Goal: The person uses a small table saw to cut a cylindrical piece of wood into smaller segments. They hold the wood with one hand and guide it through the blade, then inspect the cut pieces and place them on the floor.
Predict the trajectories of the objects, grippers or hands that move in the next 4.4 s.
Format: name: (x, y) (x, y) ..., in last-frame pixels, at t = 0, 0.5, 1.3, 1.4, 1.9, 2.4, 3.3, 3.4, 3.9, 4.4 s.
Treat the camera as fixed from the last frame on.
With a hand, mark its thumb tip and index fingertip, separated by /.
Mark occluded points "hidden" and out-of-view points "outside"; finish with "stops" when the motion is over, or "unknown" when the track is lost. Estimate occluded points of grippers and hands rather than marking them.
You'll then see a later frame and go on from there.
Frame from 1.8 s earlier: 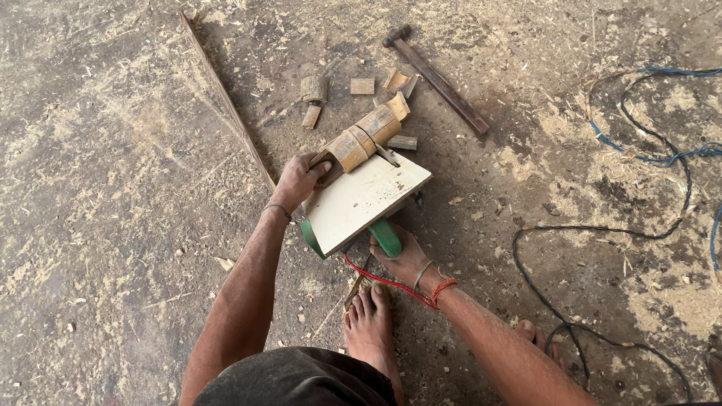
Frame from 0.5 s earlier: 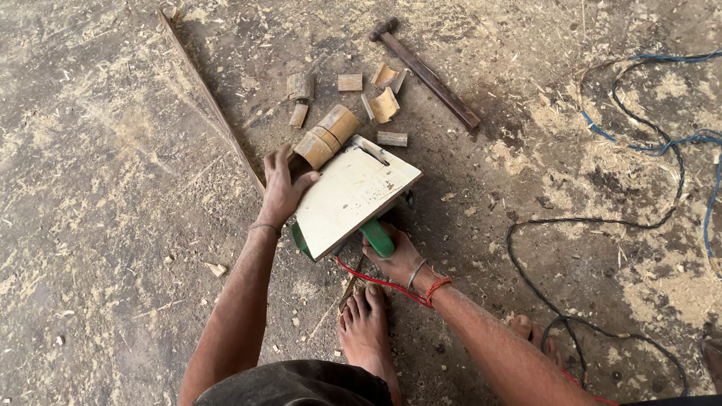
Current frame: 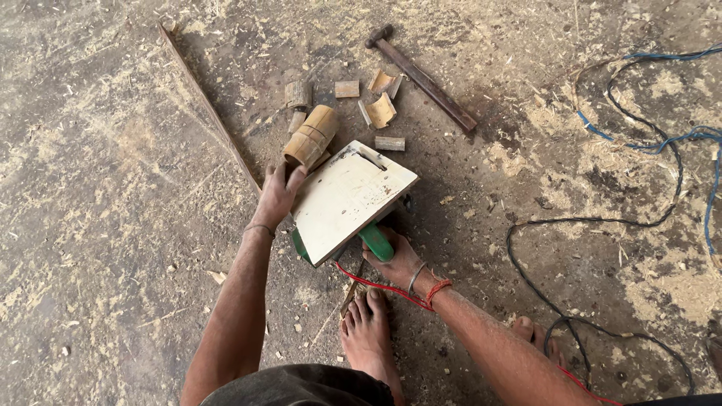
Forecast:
notched hollow bamboo cylinder: (310, 138) (321, 138) (340, 140) (340, 140) (342, 140) (343, 142) (343, 142) (343, 142) (345, 142) (331, 143)
left hand: (305, 169)/(293, 165) (306, 172)/(302, 173) (322, 184)/(313, 165) (321, 184)/(313, 166) (320, 186)/(311, 164) (321, 189)/(316, 173) (324, 189)/(318, 182) (324, 189)/(318, 187) (324, 186)/(318, 192) (307, 174)/(308, 177)

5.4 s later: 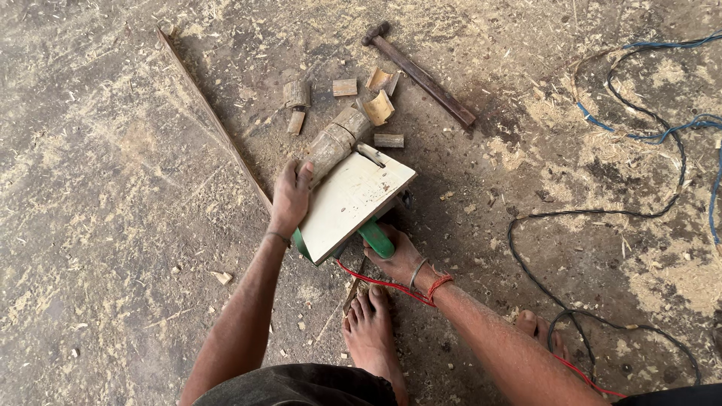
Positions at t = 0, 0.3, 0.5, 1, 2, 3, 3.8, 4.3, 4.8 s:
notched hollow bamboo cylinder: (335, 142) (322, 146) (320, 147) (294, 124) (260, 147) (268, 151) (271, 168) (271, 160) (274, 148)
left hand: (311, 162)/(307, 173) (296, 158)/(302, 164) (293, 159)/(296, 166) (269, 153)/(277, 157) (244, 170)/(243, 164) (255, 173)/(257, 172) (236, 163)/(239, 177) (242, 148)/(240, 166) (256, 136)/(252, 142)

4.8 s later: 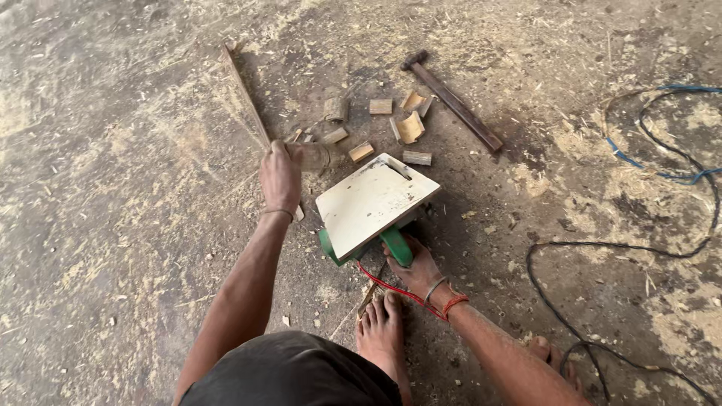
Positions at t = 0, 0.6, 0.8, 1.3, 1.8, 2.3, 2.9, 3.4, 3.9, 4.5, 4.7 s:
notched hollow bamboo cylinder: (309, 157) (315, 162) (297, 125) (316, 168) (306, 165) (291, 156) (279, 85) (339, 135) (332, 156) (359, 136) (351, 149)
left hand: (295, 145)/(290, 150) (287, 150)/(287, 160) (264, 131)/(269, 141) (295, 174)/(301, 174) (279, 161)/(285, 169) (247, 143)/(264, 149) (287, 3)/(285, 25) (344, 56)/(348, 83) (340, 49)/(361, 62) (344, 163)/(354, 119) (341, 177)/(340, 133)
right hand: (386, 258)/(388, 246) (387, 259)/(389, 248) (387, 260)/(390, 249) (387, 259)/(388, 248) (386, 258)/(388, 248) (387, 256)/(388, 244) (396, 256)/(406, 237) (393, 200)/(341, 199) (335, 208)/(339, 171) (339, 197)/(372, 161) (344, 207)/(369, 173)

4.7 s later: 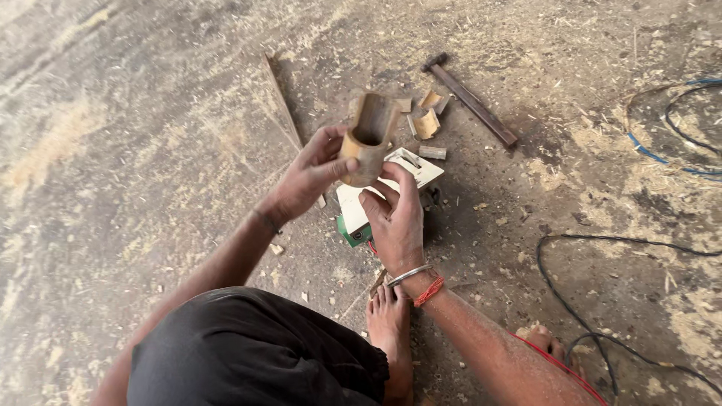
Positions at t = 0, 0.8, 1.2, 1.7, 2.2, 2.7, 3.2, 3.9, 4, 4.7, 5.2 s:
notched hollow bamboo cylinder: (368, 141) (361, 142) (335, 140) (361, 162) (373, 165) (380, 162) (381, 161) (383, 157) (382, 156) (383, 161) (386, 161)
left hand: (357, 165)/(359, 127) (362, 184)/(338, 137) (323, 148)/(320, 148) (348, 164)/(342, 157) (369, 178)/(351, 161) (372, 169)/(358, 158) (370, 167)/(357, 157) (374, 171)/(359, 156) (374, 171)/(361, 155) (363, 166)/(363, 155) (365, 169)/(367, 165)
right hand: (359, 193)/(384, 164) (366, 200)/(372, 172) (401, 255)/(410, 259) (410, 259)/(434, 230) (412, 255)/(418, 240) (412, 259)/(411, 245) stops

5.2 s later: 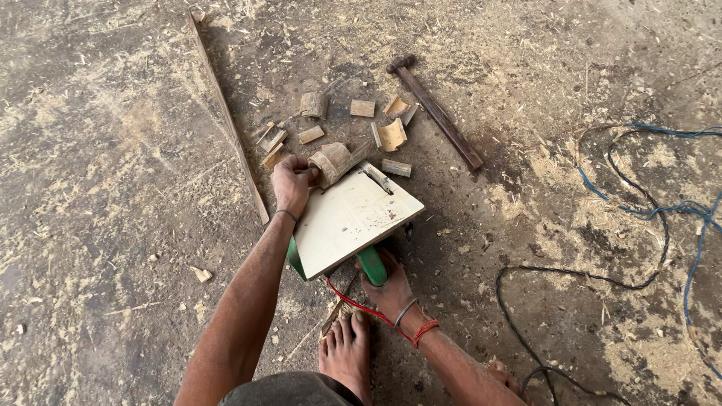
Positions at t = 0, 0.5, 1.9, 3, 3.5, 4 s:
notched hollow bamboo cylinder: (335, 161) (337, 161) (346, 160) stops
left hand: (311, 168)/(313, 163) (313, 168)/(315, 164) (321, 167)/(322, 160) (321, 161)/(325, 155) stops

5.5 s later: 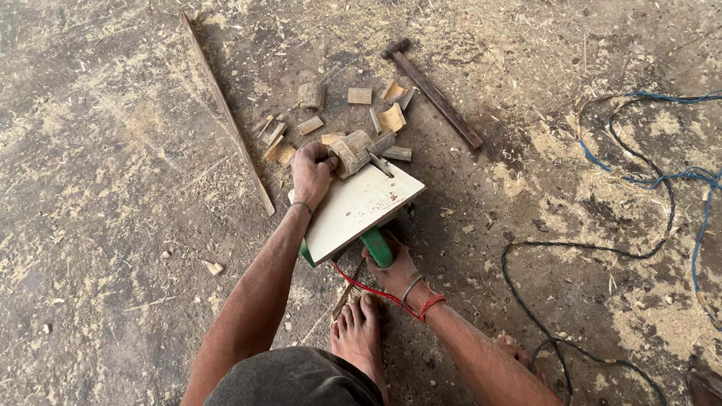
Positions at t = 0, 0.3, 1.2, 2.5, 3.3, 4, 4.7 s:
notched hollow bamboo cylinder: (355, 151) (355, 151) (344, 147) (336, 147) (339, 146) (347, 147) (353, 148)
left hand: (331, 158)/(334, 158) (329, 158)/(332, 157) (324, 162)/(322, 159) (320, 154)/(302, 140) (331, 175)/(309, 141) (331, 179)/(319, 144) (336, 181)/(323, 145)

